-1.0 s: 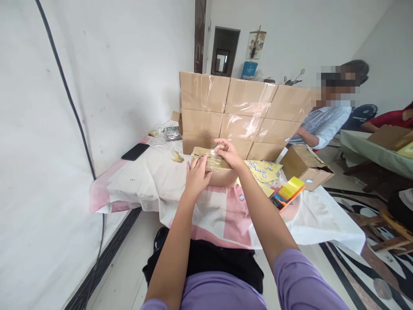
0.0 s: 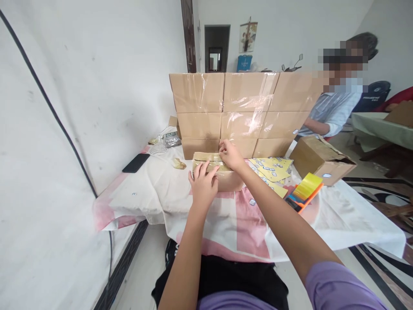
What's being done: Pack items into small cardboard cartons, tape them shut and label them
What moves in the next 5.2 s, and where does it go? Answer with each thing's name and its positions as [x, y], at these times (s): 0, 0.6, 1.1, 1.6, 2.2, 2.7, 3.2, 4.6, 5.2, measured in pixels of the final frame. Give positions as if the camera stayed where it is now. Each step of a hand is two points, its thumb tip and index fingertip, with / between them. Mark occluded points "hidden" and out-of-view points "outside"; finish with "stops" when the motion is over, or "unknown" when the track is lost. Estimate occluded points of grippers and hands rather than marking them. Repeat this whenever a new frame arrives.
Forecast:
small taped cardboard carton: [217, 172] [218, 172] [218, 174] [215, 168] [209, 167] [210, 166] [210, 165] [201, 165] [206, 163]
small white label with blue border: hidden hidden hidden hidden [265, 180] [266, 181] [268, 180] [231, 177] [227, 178]
left hand: [215, 178]/[218, 168] [216, 180]/[219, 169] [222, 182]/[219, 168] [222, 181]/[222, 171] [216, 179]/[215, 170] [216, 178]/[215, 170] [215, 179]/[215, 170] [200, 180]/[199, 165] [203, 173]/[201, 165]
right hand: [221, 154]/[218, 145] [208, 156]/[220, 161] [210, 152]/[218, 158] [277, 165]/[277, 171] [272, 187]/[266, 187] [274, 187]/[271, 190] [273, 184]/[272, 185] [233, 176]/[234, 172] [228, 183]/[228, 174]

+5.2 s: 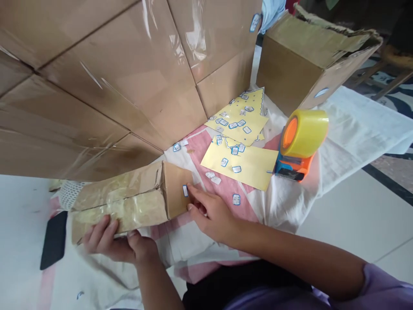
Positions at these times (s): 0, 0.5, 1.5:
small taped cardboard carton: [132, 202] [128, 201] [118, 215]
left hand: [135, 227]/[120, 219] [134, 228]/[118, 220] [136, 235]/[125, 229]
right hand: [188, 205]/[183, 184] [193, 208]/[185, 201] [184, 221]/[178, 166]

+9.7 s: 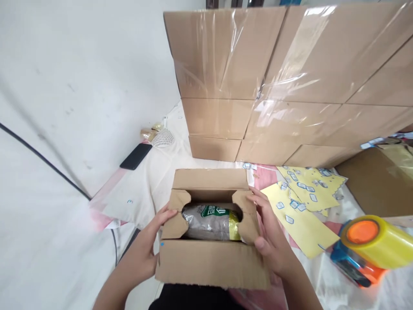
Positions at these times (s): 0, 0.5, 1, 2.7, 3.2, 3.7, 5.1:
small cardboard carton with printed flap: [212, 228] [215, 216] [218, 206] [217, 212] stops
orange and blue tape dispenser with yellow roll: [367, 250] [367, 250] [367, 250] [310, 284] [333, 266] [352, 306] outside
left hand: [174, 247]/[173, 212] [186, 208]/[177, 198] [190, 191]/[188, 196] outside outside outside outside
right hand: [255, 239]/[246, 199] [274, 226]/[265, 195] outside outside outside outside outside

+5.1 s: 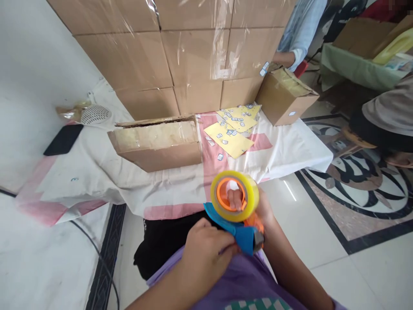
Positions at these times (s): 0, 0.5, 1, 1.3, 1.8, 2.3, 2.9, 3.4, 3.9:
small cardboard carton with printed flap: [158, 144] [158, 144] [158, 144] [158, 144] [158, 144] [164, 136] [166, 138] [165, 138] [161, 139]
orange and blue tape dispenser with yellow roll: [236, 209] [244, 246] [284, 142] [270, 138] [246, 126] stops
strip of clear tape: hidden hidden [166, 190] [149, 154] [155, 137] [155, 114] [158, 126] [155, 124] [159, 128]
left hand: [233, 239]/[232, 251] [201, 249]/[205, 254] [159, 187]/[165, 184] [130, 151]/[136, 148] [148, 147]/[153, 134] [141, 140]/[139, 128] [143, 133]/[141, 114] [145, 135]/[144, 117] [159, 139]/[159, 128]
right hand: [248, 172]/[244, 192] [268, 210]/[267, 239] [293, 121]/[286, 124] [274, 125]/[270, 128] [153, 150]/[138, 139] [158, 99]/[153, 99] [157, 117]/[153, 120] [154, 114]/[146, 113] [161, 121]/[157, 123]

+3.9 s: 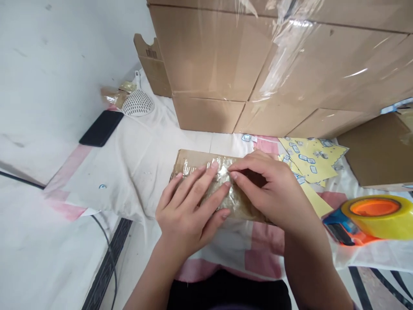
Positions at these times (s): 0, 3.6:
small cardboard carton with printed flap: [218, 186] [227, 168]
strip of clear tape: [223, 175] [230, 156]
left hand: [226, 206]/[229, 182] [267, 284]/[268, 256]
right hand: [235, 172]/[228, 176] outside/[393, 220]

